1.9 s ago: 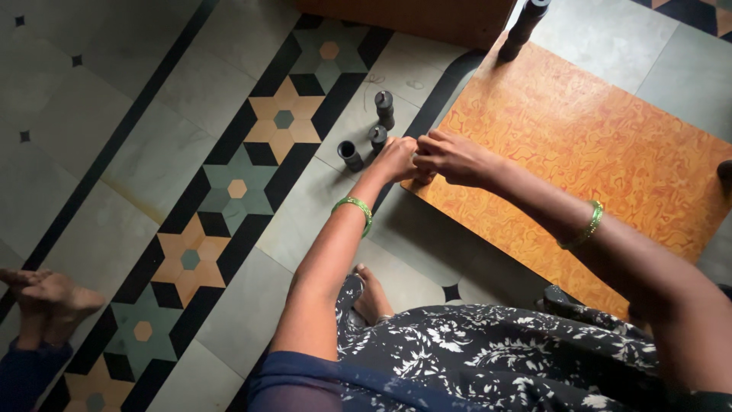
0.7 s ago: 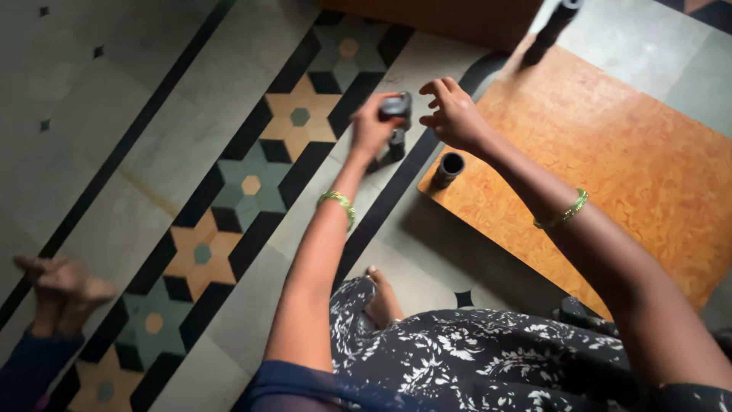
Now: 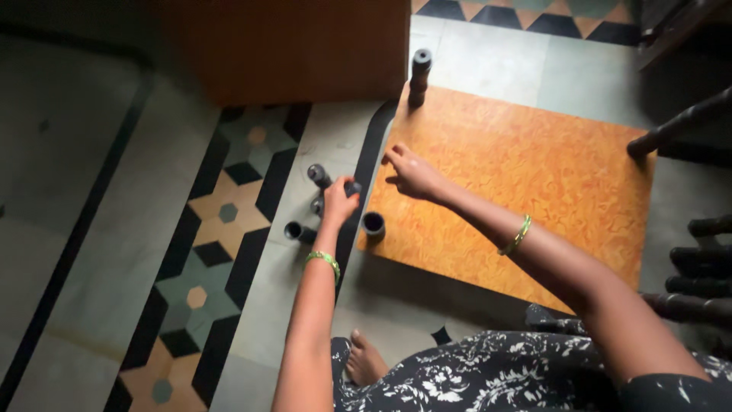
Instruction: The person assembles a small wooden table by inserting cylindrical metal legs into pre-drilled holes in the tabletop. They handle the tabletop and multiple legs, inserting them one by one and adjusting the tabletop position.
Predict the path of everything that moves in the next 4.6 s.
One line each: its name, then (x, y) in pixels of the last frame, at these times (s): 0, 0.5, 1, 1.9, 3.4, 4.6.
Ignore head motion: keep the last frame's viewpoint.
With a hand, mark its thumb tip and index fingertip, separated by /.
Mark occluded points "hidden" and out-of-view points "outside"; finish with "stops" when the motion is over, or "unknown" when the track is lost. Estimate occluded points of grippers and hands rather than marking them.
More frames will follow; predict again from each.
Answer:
small black leg cap: (351, 188) (346, 207) hidden hidden hidden hidden
black table leg with bolt: (709, 311) (709, 311) (709, 311) (676, 265) (665, 262) (720, 254)
black tubular table leg: (661, 303) (661, 303) (661, 303) (661, 303) (652, 270) (680, 275)
left hand: (357, 193)/(351, 177) (352, 212)/(350, 196) (343, 191)/(344, 189) (555, 222)/(563, 202) (585, 274)/(580, 257) (590, 271)/(594, 260)
right hand: (389, 180)/(386, 163) (410, 183)/(407, 169) (442, 194)/(442, 181) (657, 212)/(688, 204) (655, 261)/(682, 231) (728, 254)/outside

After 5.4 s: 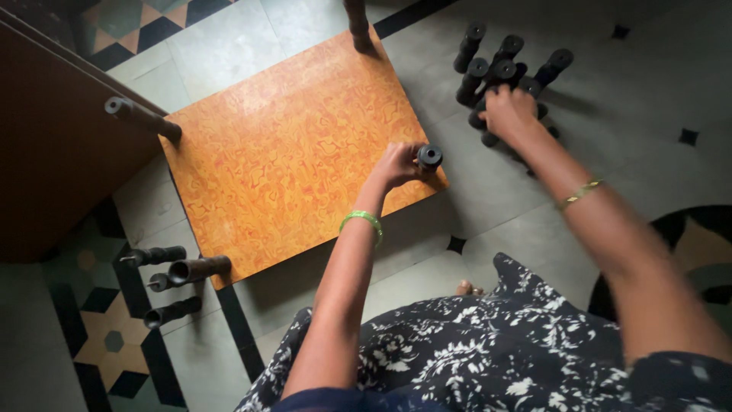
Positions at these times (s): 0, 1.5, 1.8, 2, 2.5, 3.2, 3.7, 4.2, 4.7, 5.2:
black table leg with bolt: (494, 132) (507, 124) stops
small black leg cap: (429, 156) (426, 154) (428, 154) (428, 153) (436, 143) (478, 165) hidden hidden hidden (487, 147)
left hand: (430, 175)/(430, 155) (433, 171)/(427, 160) (436, 173)/(428, 160) (440, 173)/(430, 160) (438, 177)/(431, 164) (391, 193)/(369, 144) (381, 163)/(374, 134) (399, 182)/(379, 138) stops
right hand: (474, 118)/(490, 101) (430, 164)/(422, 153) (427, 167)/(427, 149) (438, 167)/(430, 159) (439, 154)/(428, 140) (478, 160)/(477, 152) (443, 131)/(453, 138) (440, 171)/(419, 149) (433, 169)/(432, 149) (432, 172)/(422, 144)

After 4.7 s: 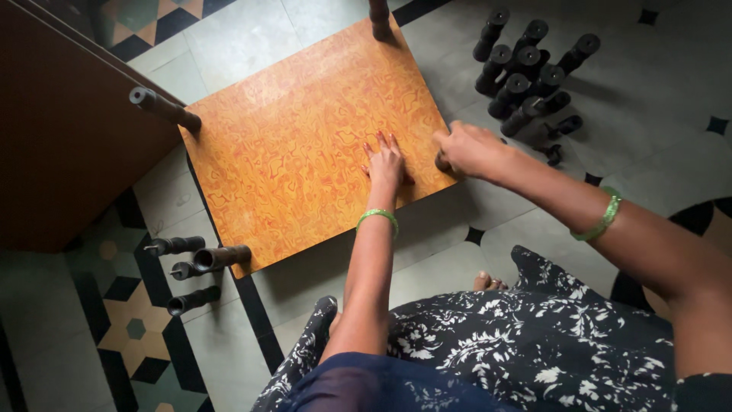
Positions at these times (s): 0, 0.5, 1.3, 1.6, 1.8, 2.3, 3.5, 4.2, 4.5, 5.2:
black tubular table leg: (445, 159) (444, 156) (443, 155) (443, 154) (442, 155) (440, 152) (442, 154) (442, 154) (443, 154) (422, 60)
left hand: (411, 181)/(388, 131) (413, 181)/(389, 129) (411, 181)/(387, 131) (411, 181)/(387, 130) (411, 181)/(387, 130) (409, 179)/(386, 130) (410, 180)/(387, 128) (412, 178)/(389, 128) (413, 179)/(389, 129) (392, 166)/(387, 139)
right hand: (446, 163)/(445, 143) (445, 167)/(434, 138) (444, 157)/(441, 141) (451, 166)/(435, 153) (440, 158)/(444, 138) (447, 167)/(430, 150) (442, 161)/(439, 140) (446, 164)/(431, 149) (443, 158)/(430, 143) (406, 109)/(421, 63)

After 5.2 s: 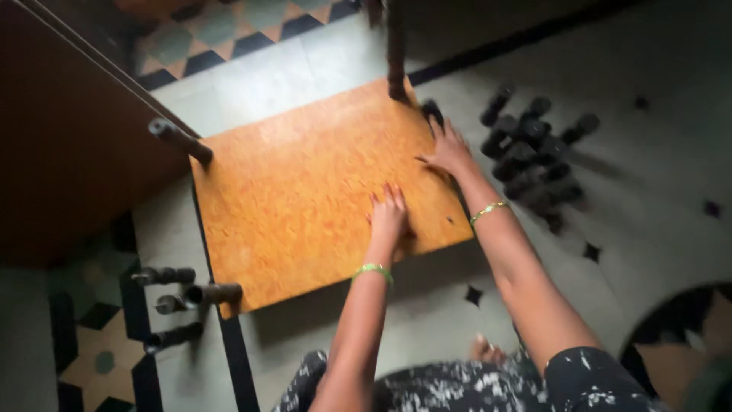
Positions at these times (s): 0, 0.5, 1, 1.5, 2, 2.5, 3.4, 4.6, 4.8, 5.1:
orange wooden tabletop: (326, 195) (326, 195) (336, 175) (326, 187) (315, 184) (316, 187) stops
black tubular table leg: (432, 114) (444, 124) (438, 119) (432, 114) (430, 114) (445, 136) (490, 145) (459, 138) stops
left hand: (398, 209)/(395, 183) (405, 210)/(404, 179) (423, 224)/(406, 177) (394, 219)/(390, 184) (389, 224)/(354, 180) (390, 224)/(356, 181) (387, 226)/(352, 184) (388, 226)/(355, 185) (384, 228)/(361, 195) (383, 231)/(365, 199)
right hand: (415, 157)/(431, 117) (444, 123)/(441, 113) (440, 129)/(440, 123) (434, 141)/(415, 149) (429, 131)/(427, 112) (451, 138)/(449, 128) (475, 153)/(494, 139) (417, 161)/(426, 143) (417, 165)/(423, 151) (413, 173)/(422, 155)

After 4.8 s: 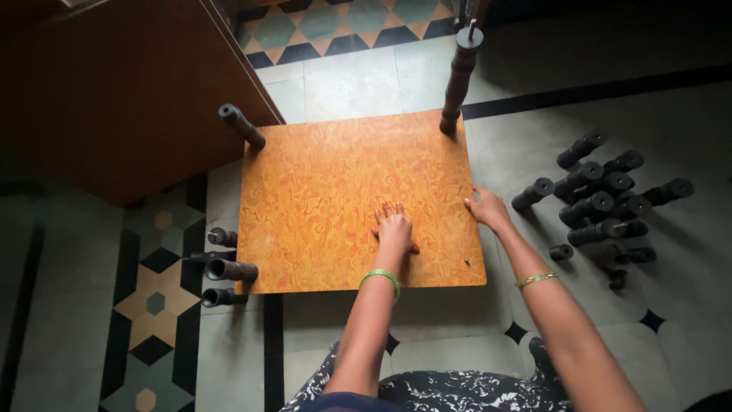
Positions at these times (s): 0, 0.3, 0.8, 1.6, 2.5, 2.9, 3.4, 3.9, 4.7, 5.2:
orange wooden tabletop: (360, 200) (357, 201) (360, 207) (353, 196) (370, 217) (355, 212) stops
black table leg with bolt: (465, 57) (465, 57) (465, 57) (465, 57) (465, 57) (465, 57) (443, 63) (450, 70) stops
left hand: (415, 254)/(400, 215) (413, 256)/(404, 219) (416, 259)/(400, 218) (408, 264)/(402, 229) (433, 273)/(425, 255) (451, 215)/(438, 210) (469, 132)/(447, 109) (464, 133)/(451, 113) stops
right hand: (464, 200)/(473, 186) (457, 207)/(471, 190) (459, 213)/(464, 197) (452, 206)/(470, 184) (474, 226)/(487, 198) (481, 180)/(491, 169) (442, 84)/(478, 58) (456, 95)/(460, 63) (453, 93)/(458, 61) (447, 93)/(461, 59)

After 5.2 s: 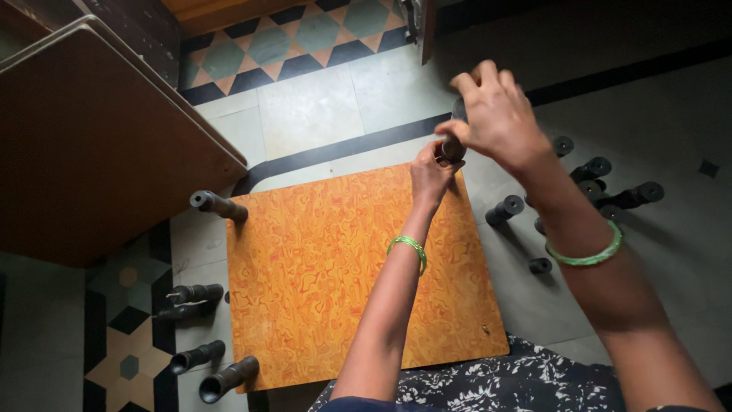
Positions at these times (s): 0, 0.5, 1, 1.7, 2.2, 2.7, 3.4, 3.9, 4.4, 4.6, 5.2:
black table leg with bolt: (457, 126) (459, 123) (550, 121) (532, 183) hidden hidden hidden hidden hidden hidden hidden
small black leg cap: hidden hidden (460, 143) (460, 143) (463, 143) (463, 144) (465, 139) (474, 124) (542, 237) (530, 237) (536, 238)
left hand: (462, 161)/(445, 141) (462, 162)/(444, 143) (449, 192)/(433, 168) (439, 256)/(422, 195) stops
right hand: (447, 130)/(459, 92) (472, 122)/(457, 111) (555, 116)/(563, 91) (510, 136)/(516, 132) (456, 149)/(464, 134) (464, 160)/(453, 139) (456, 158)/(454, 130) (467, 133)/(468, 117) (546, 241)/(546, 230) (526, 236)/(530, 229) (472, 152)/(499, 137)

